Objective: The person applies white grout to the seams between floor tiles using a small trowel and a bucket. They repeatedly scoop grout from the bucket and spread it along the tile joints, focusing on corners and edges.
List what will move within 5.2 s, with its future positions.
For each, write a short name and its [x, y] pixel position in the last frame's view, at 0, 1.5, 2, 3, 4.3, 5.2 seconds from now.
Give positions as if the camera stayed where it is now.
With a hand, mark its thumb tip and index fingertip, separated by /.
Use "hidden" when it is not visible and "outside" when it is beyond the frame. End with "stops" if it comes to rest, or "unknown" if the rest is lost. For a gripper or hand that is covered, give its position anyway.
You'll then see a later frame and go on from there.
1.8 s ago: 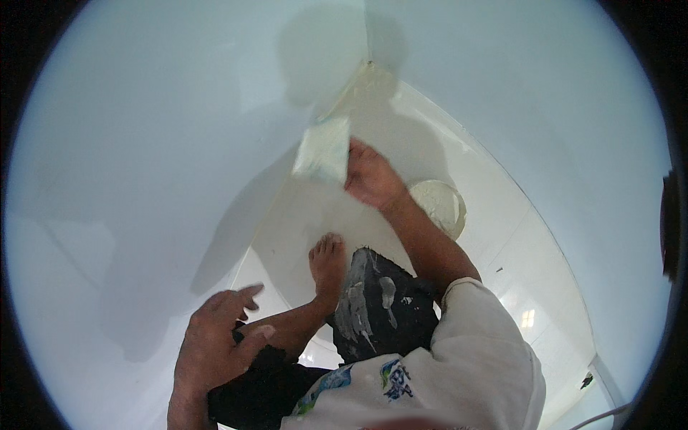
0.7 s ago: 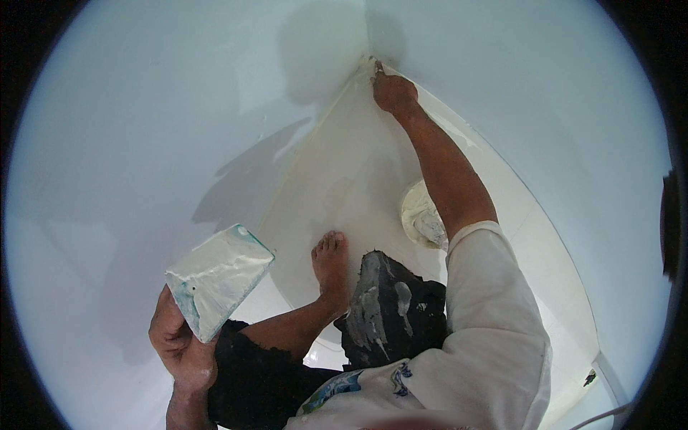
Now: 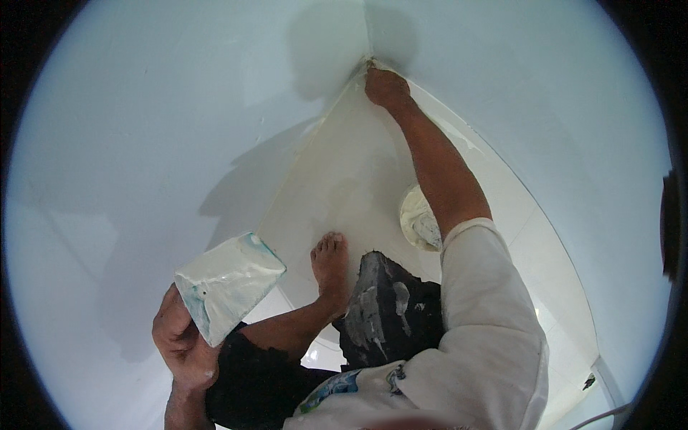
grout-covered teal rectangular spreader: [228, 286] [245, 304] [247, 301] [246, 298] [259, 306] [249, 241]
left hand: [226, 325]/[217, 302] [241, 344]/[229, 311] [237, 335]/[228, 301] [239, 338]/[226, 304] [248, 339]/[238, 306] [240, 293]/[235, 263]
right hand: [372, 77]/[375, 62] [376, 79]/[379, 56] [383, 80]/[381, 57] [364, 79]/[367, 70] [386, 76]/[384, 56] [428, 245]/[442, 206]

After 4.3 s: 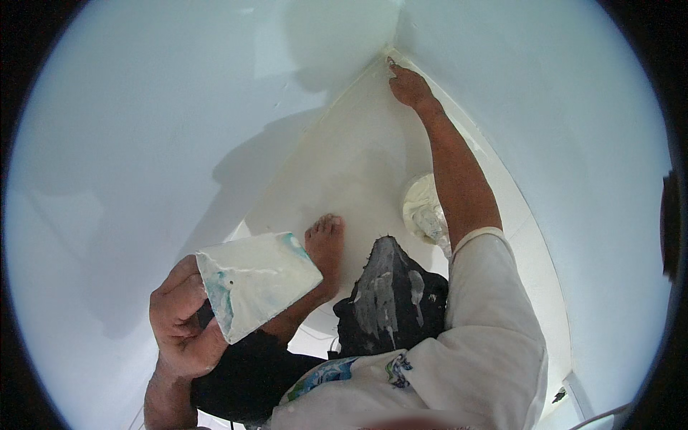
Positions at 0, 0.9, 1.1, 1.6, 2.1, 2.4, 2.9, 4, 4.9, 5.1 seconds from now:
grout-covered teal rectangular spreader: [256, 283] [255, 218] [249, 221] [291, 258] [387, 85] [371, 67] [366, 85] [353, 96] [377, 73] [338, 106]
left hand: [242, 314]/[236, 281] [240, 268]/[237, 239] [241, 262]/[238, 228] [279, 314]/[276, 284] [254, 366]/[257, 337] [241, 374]/[241, 339] [257, 360]/[258, 325] [255, 360]/[251, 334] [244, 364]/[247, 335] [242, 364]/[248, 331]
right hand: [392, 79]/[393, 59] [413, 244]/[430, 209] [404, 256]/[413, 234] [326, 274]/[287, 206] [399, 85]/[393, 80] [379, 70]/[374, 68] [366, 89]/[367, 84] [361, 90]/[360, 85] [379, 79]/[383, 69] [344, 102]/[342, 105]

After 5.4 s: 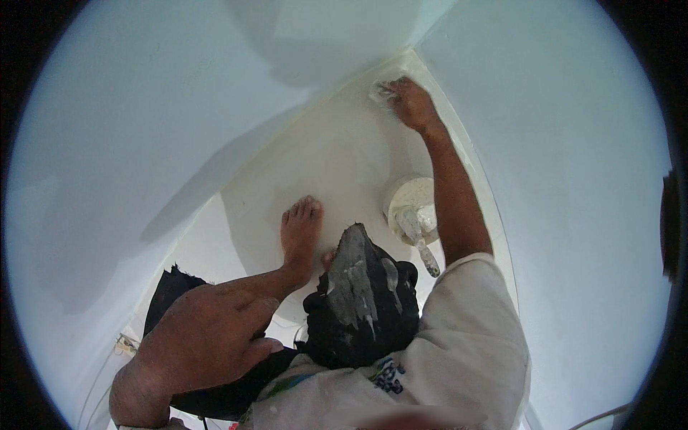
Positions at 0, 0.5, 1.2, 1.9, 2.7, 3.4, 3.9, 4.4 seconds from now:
grout-covered teal rectangular spreader: [385, 92] [399, 75] [400, 65] [388, 66] [342, 118] [369, 81] [301, 122] [317, 112]
left hand: [272, 350]/[274, 310] [276, 351]/[271, 314] [276, 350]/[285, 294] [275, 351]/[273, 307] [274, 352]/[280, 310] [283, 348]/[290, 301] [280, 344]/[290, 296] [278, 345]/[284, 296]
right hand: [394, 99]/[384, 85] [406, 84]/[402, 79] [401, 76]/[400, 71] [395, 77]/[391, 69] [348, 112]/[341, 103] [365, 79]/[366, 76] [307, 120]/[304, 120] [322, 109]/[324, 106]

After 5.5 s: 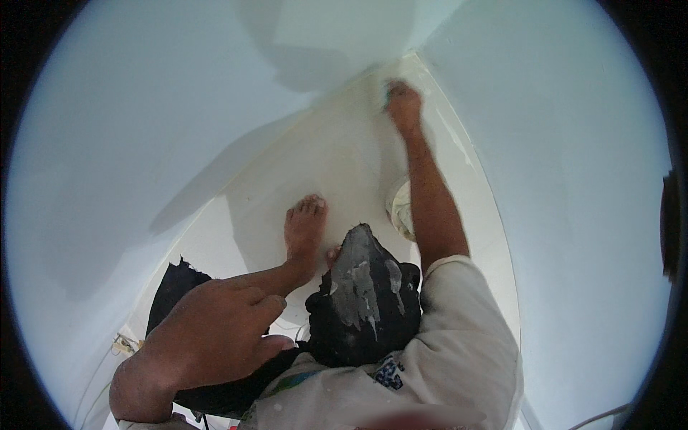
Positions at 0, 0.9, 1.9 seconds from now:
grout-covered teal rectangular spreader: [387, 94] [409, 71] [403, 84]
left hand: [279, 345]/[285, 299] [282, 353]/[281, 318] [287, 344]/[270, 318]
right hand: [387, 95]/[388, 87] [415, 74]/[419, 74] [402, 76]/[399, 73]

